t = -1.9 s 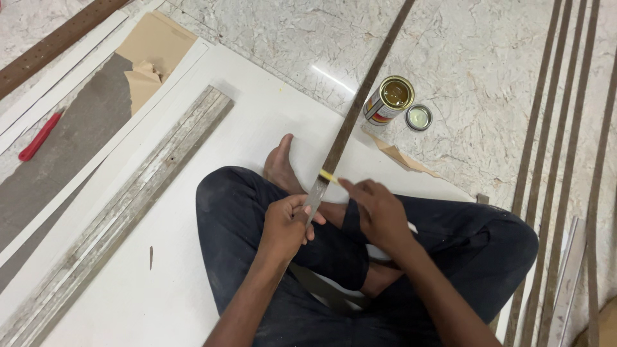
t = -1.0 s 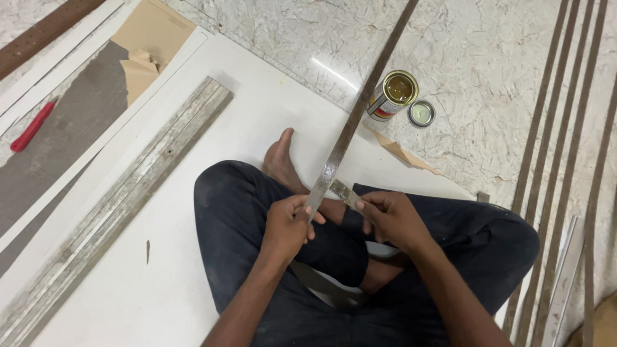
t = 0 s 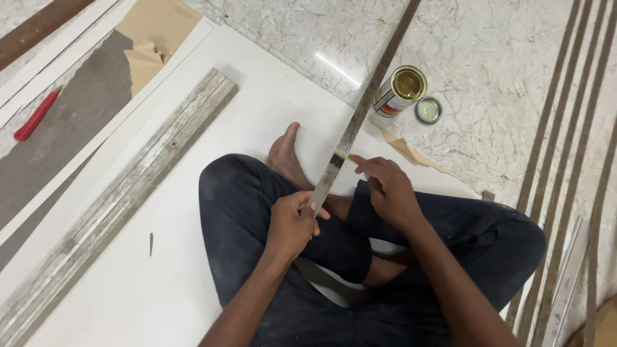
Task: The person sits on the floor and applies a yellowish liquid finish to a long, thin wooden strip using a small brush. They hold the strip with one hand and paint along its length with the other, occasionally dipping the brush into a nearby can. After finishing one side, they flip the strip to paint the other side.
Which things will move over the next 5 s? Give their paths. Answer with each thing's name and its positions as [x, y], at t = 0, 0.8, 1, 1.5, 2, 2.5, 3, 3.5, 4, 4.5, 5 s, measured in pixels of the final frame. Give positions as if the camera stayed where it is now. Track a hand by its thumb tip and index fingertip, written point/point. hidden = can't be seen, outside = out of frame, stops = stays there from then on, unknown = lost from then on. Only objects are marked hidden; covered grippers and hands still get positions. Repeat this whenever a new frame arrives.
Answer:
long thin brown-grey strip: [338, 158] [336, 162] [335, 161] [333, 166] [336, 162] [333, 167] stops
small flat applicator stick: [364, 167] [367, 198] [350, 199] [352, 207] [364, 192] [368, 219] [362, 214] [357, 206] [359, 206] [357, 207] [350, 203]
left hand: [313, 202]/[325, 198] [308, 218]/[320, 215] [309, 217]/[320, 214] [310, 214]/[322, 209] [311, 210]/[323, 206] [312, 210]/[324, 205] [311, 211]/[323, 206] [315, 209]/[328, 205] [316, 207]/[328, 202] [317, 206]/[330, 201] [307, 223]/[320, 225]
right hand: [373, 178]/[356, 166] [371, 203]/[345, 180] [340, 207]/[324, 192] [359, 214]/[335, 194] [368, 203]/[354, 175] [369, 238]/[349, 203] [361, 210]/[355, 216] [361, 215]/[348, 195] [364, 212]/[341, 190] [360, 214]/[341, 194] [352, 213]/[325, 196]

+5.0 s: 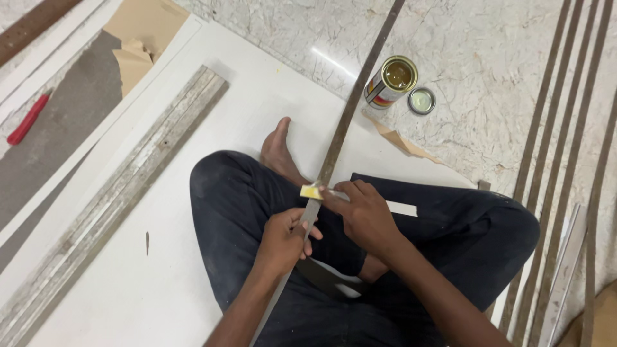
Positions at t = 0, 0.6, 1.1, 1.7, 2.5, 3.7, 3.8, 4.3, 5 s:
long thin brown-grey strip: [330, 162] [331, 158] [335, 150] [332, 143] [347, 108] [345, 102] [343, 103] [343, 95] [348, 80]
small flat applicator stick: [347, 199] [350, 210] [365, 163] [368, 177] [464, 110] [444, 77] [454, 86] [438, 96] [445, 107]
left hand: [305, 219]/[318, 221] [303, 216]/[315, 213] [306, 211]/[318, 209] [305, 204]/[317, 201] [305, 202]/[312, 196] [302, 203]/[310, 200] [302, 204]/[309, 200] [295, 199]/[300, 196] [299, 183]/[303, 179]
right hand: [349, 208]/[322, 192] [356, 217]/[332, 196] [371, 168]/[365, 155] [373, 188]/[364, 166] [473, 132]/[466, 119] [457, 81]/[454, 80] [466, 91]/[459, 88] [438, 108]/[436, 99] [447, 95]/[425, 95]

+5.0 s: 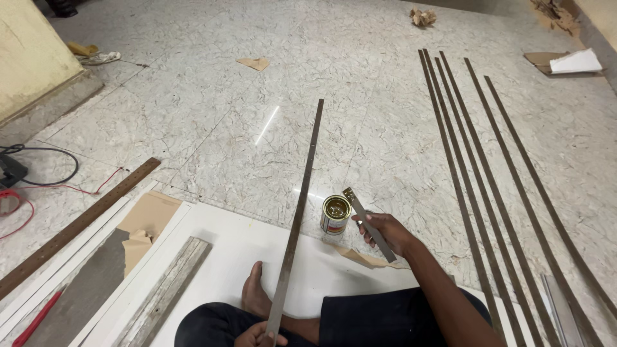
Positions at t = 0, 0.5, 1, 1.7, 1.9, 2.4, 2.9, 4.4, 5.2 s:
long thin brown-grey strip: [297, 222] [291, 233] [290, 240] [287, 249] [285, 250] [286, 257] stops
small flat applicator stick: [370, 225] [338, 238] [315, 260] [315, 287] [316, 294] [312, 298] [320, 292] [314, 241] [303, 270]
left hand: [274, 327]/[278, 322] [276, 314]/[285, 310] [276, 319]/[285, 313] [276, 318]/[285, 310] [275, 317]/[285, 310] [275, 319]/[286, 311] stops
right hand: [366, 216]/[353, 219] [344, 248]/[332, 235] [328, 269]/[307, 253] [324, 300]/[300, 275] [322, 305]/[299, 281] [311, 295]/[312, 309] [329, 294]/[324, 298] [328, 249]/[306, 238] [317, 275]/[290, 267]

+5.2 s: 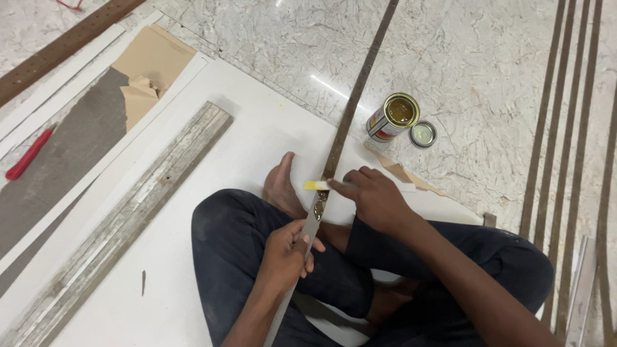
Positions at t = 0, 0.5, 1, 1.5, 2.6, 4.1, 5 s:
small flat applicator stick: [347, 186] [356, 198] [344, 195] [358, 206] [355, 218] [367, 220] [360, 219]
left hand: [307, 234]/[321, 228] [310, 229]/[325, 226] [312, 228]/[325, 222] [319, 219]/[331, 212] [311, 238]/[323, 230] [308, 259]/[320, 250] [308, 252]/[317, 243]
right hand: [361, 195]/[332, 179] [364, 207]/[339, 191] [364, 204]/[331, 185] [369, 216]/[343, 197] [368, 232]/[345, 210] [372, 229]/[345, 211] [359, 229]/[338, 211]

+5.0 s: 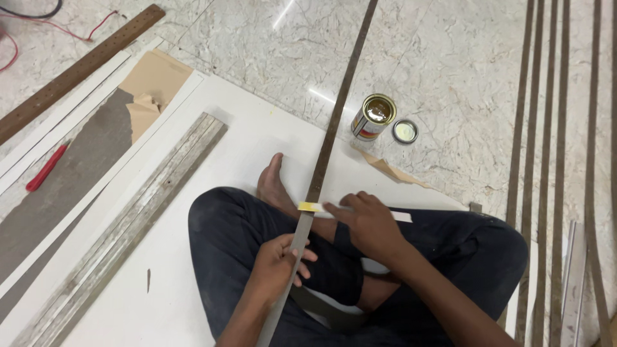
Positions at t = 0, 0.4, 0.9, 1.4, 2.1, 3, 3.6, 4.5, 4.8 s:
small flat applicator stick: [345, 211] [342, 212] [334, 224] [344, 224] [342, 213] [342, 205] [334, 218] [349, 219] [333, 217]
left hand: [299, 247]/[308, 239] [301, 240]/[311, 234] [298, 254]/[307, 250] [305, 235]/[316, 228] [302, 242]/[313, 237] [304, 235]/[314, 234] [303, 253]/[313, 246] [300, 241]/[311, 231] [302, 242]/[312, 233]
right hand: [345, 221]/[323, 205] [348, 218]/[323, 202] [338, 236]/[313, 221] [353, 233]/[328, 216] [349, 221]/[325, 206] [349, 213]/[325, 198] [337, 225]/[315, 209] [364, 231]/[339, 210] [337, 224]/[316, 209]

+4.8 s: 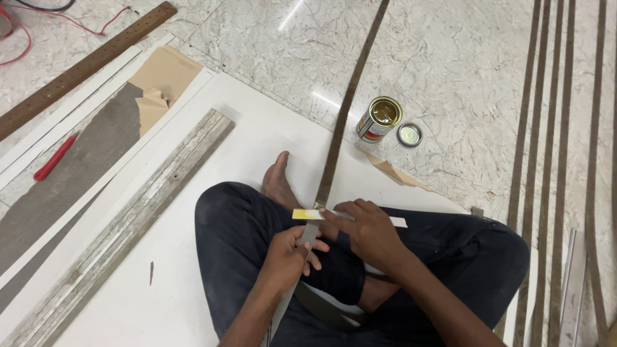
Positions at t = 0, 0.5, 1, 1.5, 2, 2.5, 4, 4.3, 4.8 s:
small flat applicator stick: [342, 218] [352, 216] [350, 198] [357, 219] [353, 212] [341, 221] [353, 213] [344, 216] [349, 220]
left hand: [309, 242]/[320, 233] [312, 239]/[321, 227] [307, 249]/[317, 244] [308, 249]/[318, 239] [315, 230]/[326, 225] [309, 251]/[319, 244] [307, 244]/[316, 235] [305, 250]/[316, 244] [308, 237]/[319, 230]
right hand: [346, 225]/[325, 209] [364, 227]/[341, 209] [357, 209]/[335, 191] [364, 229]/[339, 213] [360, 221]/[337, 206] [345, 228]/[325, 216] [361, 220]/[340, 204] [355, 224]/[327, 207] [356, 228]/[334, 214]

